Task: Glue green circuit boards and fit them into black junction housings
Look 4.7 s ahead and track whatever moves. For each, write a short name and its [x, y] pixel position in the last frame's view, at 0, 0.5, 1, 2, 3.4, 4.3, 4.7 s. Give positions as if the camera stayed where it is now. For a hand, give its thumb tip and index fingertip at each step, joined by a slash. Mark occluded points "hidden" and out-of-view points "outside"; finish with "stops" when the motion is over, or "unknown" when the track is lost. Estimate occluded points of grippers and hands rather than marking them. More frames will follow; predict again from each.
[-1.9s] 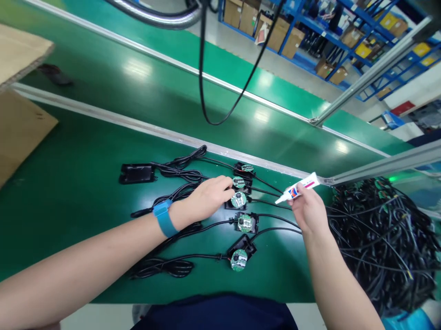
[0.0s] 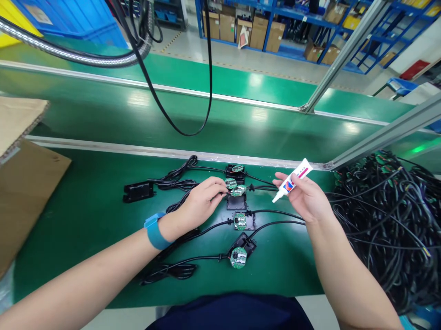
white glue tube: [292, 181] [296, 198] [375, 195] [337, 177] [237, 144] [238, 141] [232, 147]
round green circuit board with black cable: [238, 191] [233, 194] [227, 204] [239, 200] stops
left hand: [223, 193]/[228, 193] [218, 195]/[225, 196] [211, 203]/[217, 204] [227, 205]/[228, 197] [224, 171]/[223, 172] stops
right hand: [291, 174]/[289, 176] [294, 192]/[292, 194] [384, 185]/[374, 187] [336, 170]/[334, 174] [234, 147]/[236, 150] [234, 145]/[236, 148] [228, 151]/[230, 153]

